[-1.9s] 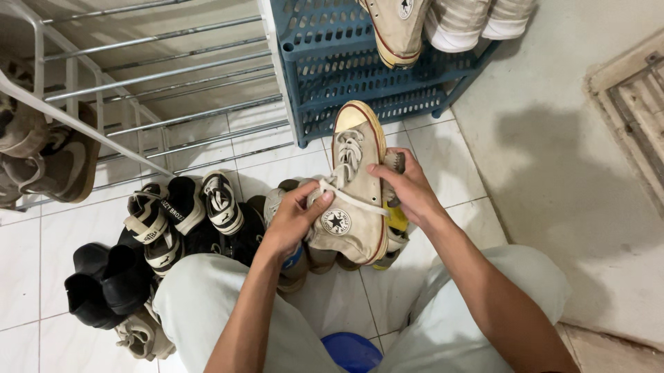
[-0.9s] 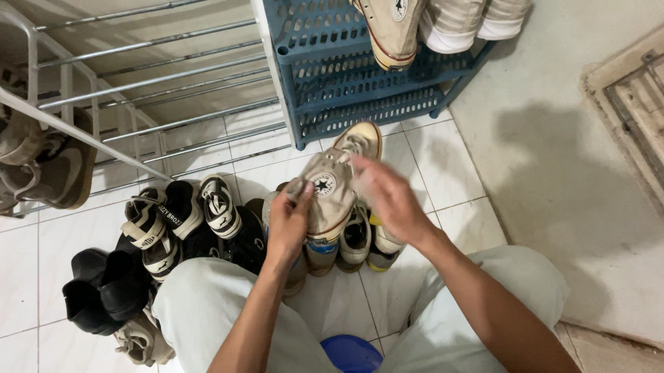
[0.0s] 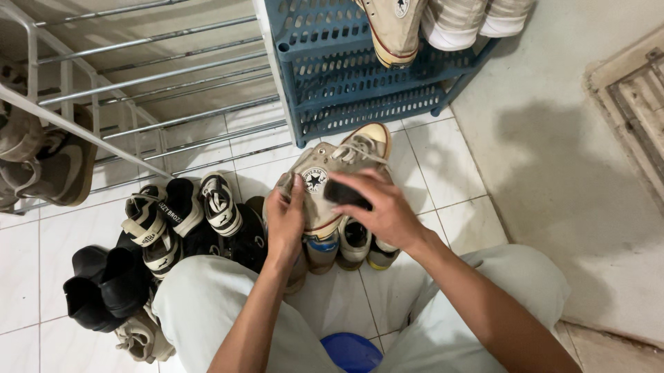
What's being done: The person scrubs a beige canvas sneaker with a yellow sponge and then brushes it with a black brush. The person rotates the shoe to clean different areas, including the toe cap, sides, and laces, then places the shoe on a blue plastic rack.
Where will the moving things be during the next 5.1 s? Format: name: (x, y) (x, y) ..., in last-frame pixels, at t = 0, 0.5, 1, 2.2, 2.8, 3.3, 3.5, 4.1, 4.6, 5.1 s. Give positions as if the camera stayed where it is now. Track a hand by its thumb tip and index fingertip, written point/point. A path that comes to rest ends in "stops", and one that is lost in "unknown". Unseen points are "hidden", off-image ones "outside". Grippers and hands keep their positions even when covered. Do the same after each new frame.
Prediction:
black shoe brush: (348, 194) (334, 200) (341, 199) (350, 187) (345, 182) (351, 175) (347, 178) (354, 167) (345, 179) (334, 212)
left hand: (298, 178)/(308, 190) (300, 180)/(312, 179) (302, 180)/(314, 184) (303, 177)/(315, 176) (308, 178)/(320, 180) (302, 176)/(316, 186) (306, 179)/(318, 184) (299, 179)/(312, 176) (292, 176)/(306, 173) (288, 174)/(304, 174)
right hand: (338, 213)/(335, 176) (333, 214)/(327, 187) (338, 217)/(333, 187) (336, 207)/(342, 170) (337, 199)/(341, 165) (339, 190)/(346, 156) (336, 195)/(342, 158) (342, 183)/(350, 149) (339, 195)/(341, 161) (333, 228)/(322, 197)

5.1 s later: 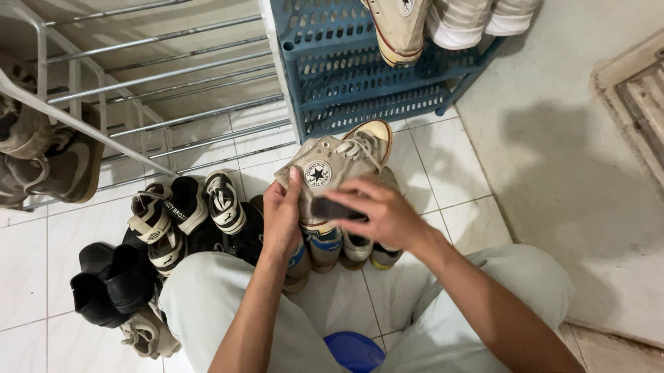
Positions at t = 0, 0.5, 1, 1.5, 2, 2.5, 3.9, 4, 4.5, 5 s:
beige canvas high-top sneaker: (335, 173) (339, 174) (340, 176) (341, 180) (344, 185) (345, 188) (332, 175) (331, 175) (339, 182) (344, 184)
black shoe brush: (338, 209) (340, 210) (344, 198) (360, 169) (364, 168) (360, 167) (362, 161) (355, 172) (348, 183) (339, 197)
left hand: (293, 171)/(309, 171) (299, 174)/(316, 174) (299, 171)/(317, 173) (300, 174)/(318, 173) (310, 175)/(327, 176) (312, 176)/(329, 177) (287, 168)/(305, 167) (288, 167)/(306, 167) (307, 172)/(324, 176) (308, 172)/(327, 178)
right hand: (337, 226)/(327, 194) (336, 225)/(327, 194) (341, 216)/(332, 184) (351, 184)/(358, 150) (352, 180)/(360, 146) (348, 182)/(358, 149) (358, 177)/(360, 147) (350, 187)/(349, 157) (342, 199)/(345, 165) (333, 211)/(341, 180)

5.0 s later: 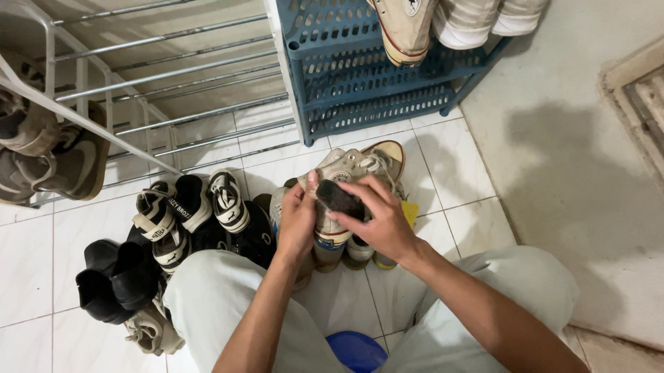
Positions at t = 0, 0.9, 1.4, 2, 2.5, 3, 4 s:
beige canvas high-top sneaker: (347, 186) (340, 185) (336, 183) (321, 184) (333, 198) (339, 203) (340, 205)
black shoe brush: (341, 200) (356, 176) (349, 198) (351, 201) (359, 204) (370, 203) (364, 170)
left hand: (311, 175)/(329, 181) (299, 172)/(319, 172) (304, 174)/(321, 187) (302, 171)/(304, 171) (313, 178)/(313, 198) (331, 203)/(312, 176) (325, 193)/(326, 181)
right hand: (335, 214)/(343, 183) (349, 190)/(355, 161) (331, 217)/(342, 184) (337, 219)/(342, 186) (338, 221)/(349, 194) (365, 216)/(363, 191) (356, 183)/(358, 151)

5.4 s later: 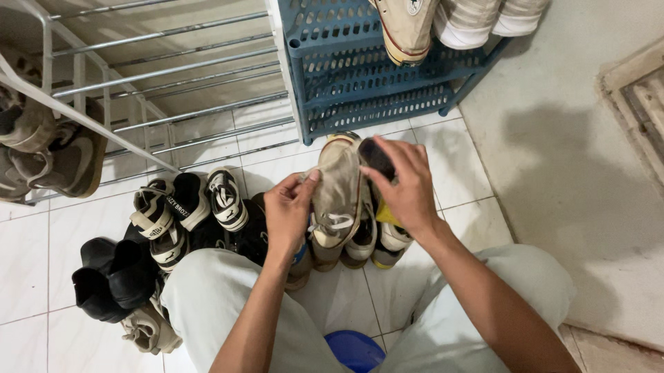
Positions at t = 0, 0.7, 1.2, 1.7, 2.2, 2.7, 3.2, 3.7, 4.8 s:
beige canvas high-top sneaker: (338, 195) (340, 184) (340, 186) (340, 186) (338, 189) (338, 189) (335, 184) (339, 183) (347, 215)
black shoe brush: (377, 160) (341, 198) (339, 205) (344, 199) (353, 187) (355, 187) (360, 179) (389, 160) (393, 162)
left hand: (315, 176)/(320, 178) (317, 176)/(323, 179) (314, 178)/(321, 180) (316, 178)/(322, 180) (313, 179)/(321, 180) (313, 180)/(322, 182) (303, 174)/(313, 177) (309, 174)/(317, 181) (329, 177)/(339, 169)
right hand: (362, 171)/(376, 137) (330, 216)/(338, 177) (329, 220)/(336, 183) (332, 217)/(339, 181) (339, 203)/(350, 169) (341, 201)/(354, 167) (346, 194)/(362, 164) (376, 165)/(388, 145) (366, 172)/(382, 156)

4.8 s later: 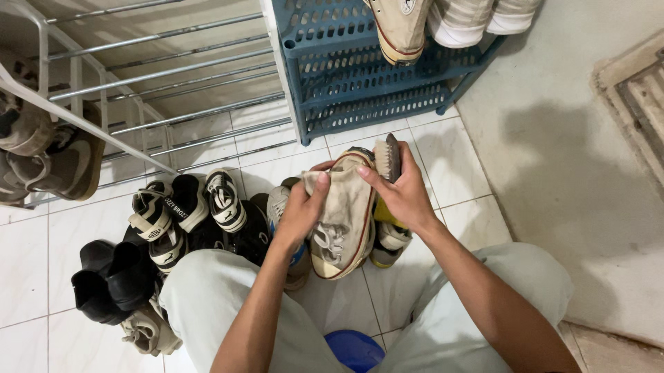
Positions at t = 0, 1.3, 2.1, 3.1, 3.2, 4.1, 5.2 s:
beige canvas high-top sneaker: (342, 212) (329, 201) (331, 198) (334, 198) (336, 196) (337, 199) (389, 138)
black shoe brush: (388, 159) (338, 191) (333, 187) (328, 190) (338, 178) (376, 156) (455, 133)
left hand: (325, 174)/(335, 166) (289, 161)/(306, 185) (300, 165)/(318, 187) (296, 165)/(313, 154) (300, 167)/(313, 156) (295, 165)/(317, 162) (366, 220)/(322, 156)
right hand: (361, 169)/(377, 153) (337, 206)/(337, 173) (331, 204)/(333, 173) (329, 204)/(330, 175) (338, 194)/(340, 164) (363, 167)/(377, 146) (430, 118)/(434, 112)

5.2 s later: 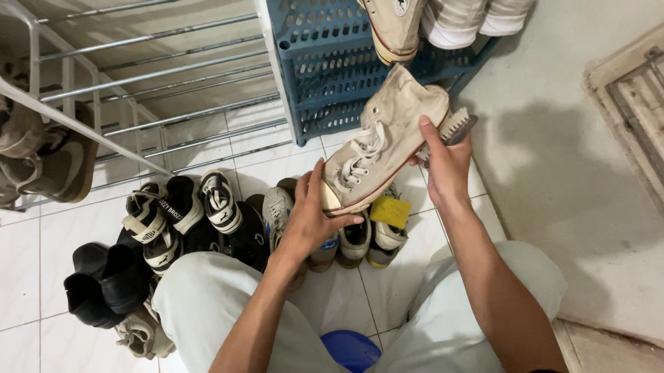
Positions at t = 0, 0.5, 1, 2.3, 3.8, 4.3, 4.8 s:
beige canvas high-top sneaker: (384, 140) (375, 147) (365, 133) (364, 135) (333, 124) stops
black shoe brush: (449, 135) (435, 137) (411, 133) (429, 105) (365, 161) (355, 173) (357, 172)
left hand: (362, 222)/(317, 158) (360, 221)/(312, 160) (353, 210)/(309, 159) (355, 218)/(321, 170) (344, 200)/(311, 168) (341, 196)/(310, 168) (344, 203)/(305, 168)
right hand: (424, 119)/(429, 113) (406, 130)/(415, 120) (401, 137)/(414, 116) (419, 117)/(439, 87) (355, 174)/(368, 146) (348, 188)/(358, 158) (346, 186)/(360, 157)

